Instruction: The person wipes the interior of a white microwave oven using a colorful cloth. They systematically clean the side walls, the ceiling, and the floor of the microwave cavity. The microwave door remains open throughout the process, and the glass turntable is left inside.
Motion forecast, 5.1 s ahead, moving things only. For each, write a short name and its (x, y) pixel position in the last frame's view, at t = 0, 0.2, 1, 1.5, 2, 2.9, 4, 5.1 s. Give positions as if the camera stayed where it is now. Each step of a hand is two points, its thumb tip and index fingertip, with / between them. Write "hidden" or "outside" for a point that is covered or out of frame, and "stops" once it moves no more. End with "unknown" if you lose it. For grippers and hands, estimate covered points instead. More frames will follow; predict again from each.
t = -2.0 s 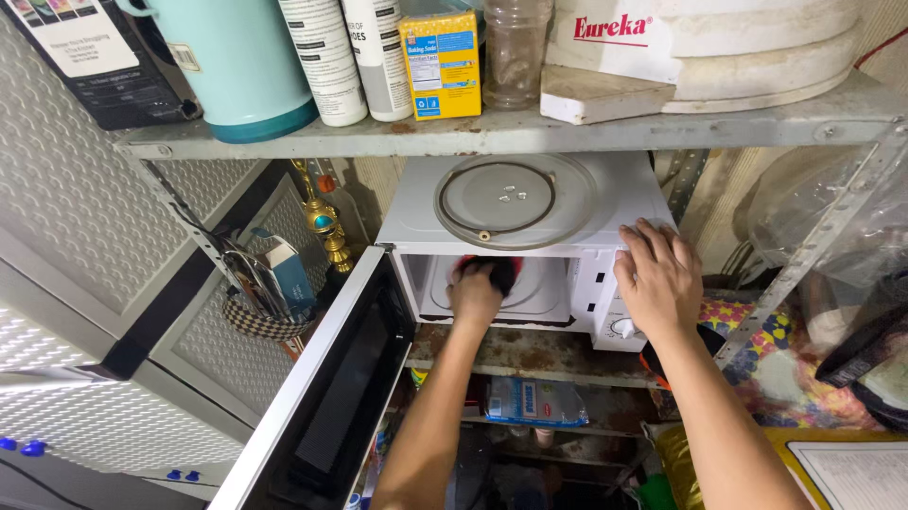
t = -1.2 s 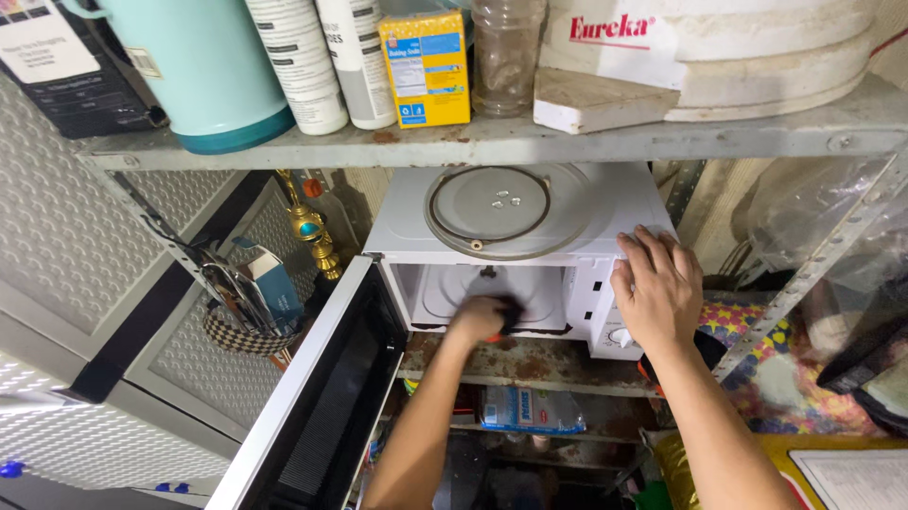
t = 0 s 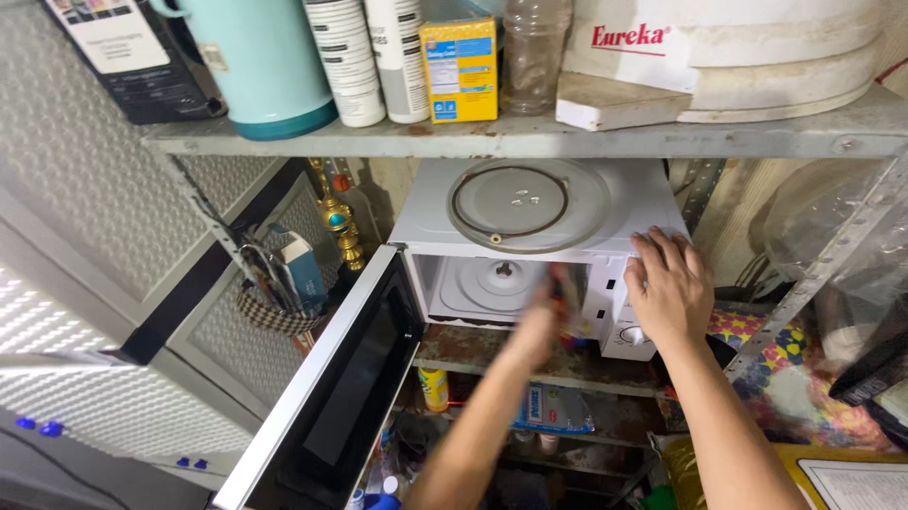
red and black cloth: (560, 300) (580, 302) (589, 296) (493, 277) (460, 298) (517, 282) (527, 286) (530, 286)
left hand: (562, 306)/(551, 280) (588, 323)/(573, 298) (591, 298)/(575, 286) (501, 288)/(481, 279) (497, 298)/(476, 291) (543, 294)/(530, 280) (518, 298)/(522, 291) (523, 296)/(528, 285)

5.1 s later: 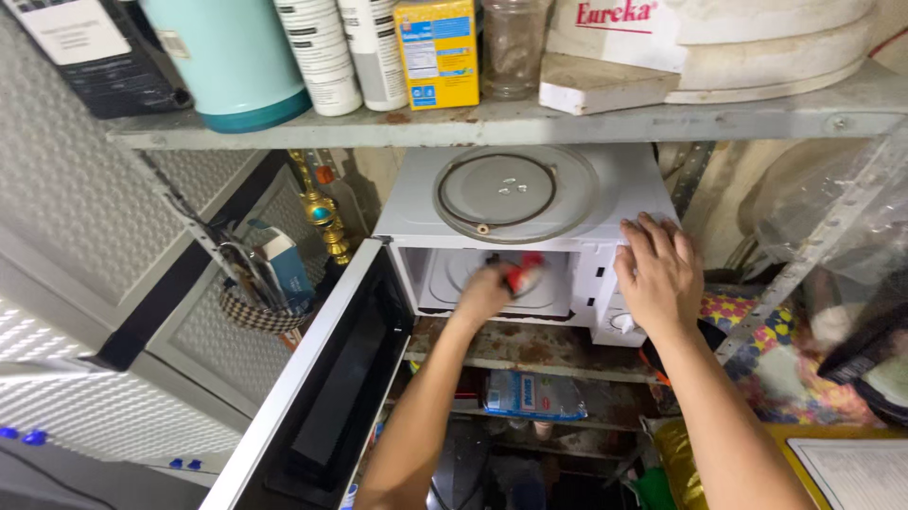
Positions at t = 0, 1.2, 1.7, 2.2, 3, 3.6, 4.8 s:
red and black cloth: (518, 275) hidden (525, 273) (461, 265) (453, 287) (501, 284) (535, 288)
left hand: (511, 286)/(516, 273) (497, 238)/(490, 219) (534, 290)/(540, 279) (463, 276)/(453, 268) (471, 299)/(468, 282) (518, 294)/(516, 280) (540, 301)/(552, 292)

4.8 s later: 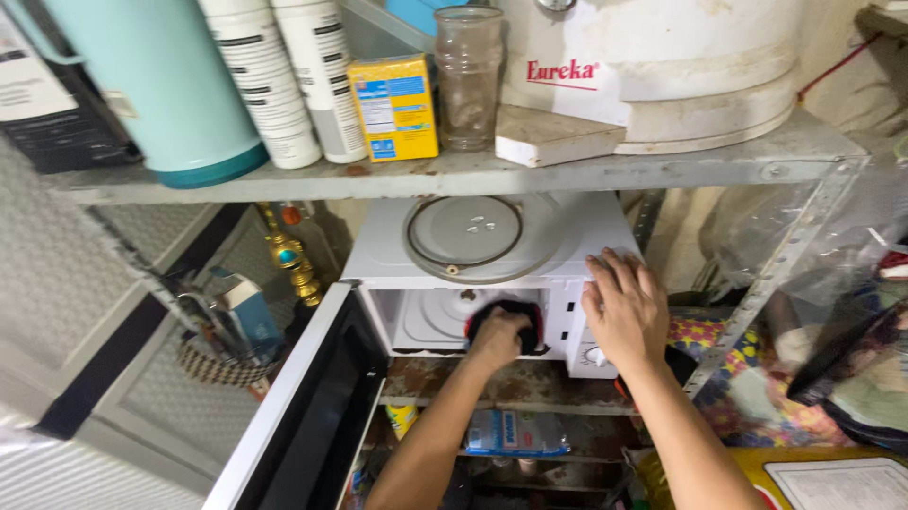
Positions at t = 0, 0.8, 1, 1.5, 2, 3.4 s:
red and black cloth: (511, 323) (547, 328) (559, 335) (554, 323) (562, 312) (579, 316)
left hand: (517, 337)/(528, 326) (545, 327)/(537, 295) (561, 344)/(536, 312) (566, 355)/(553, 319) (570, 301)/(538, 288) (571, 285)/(551, 300)

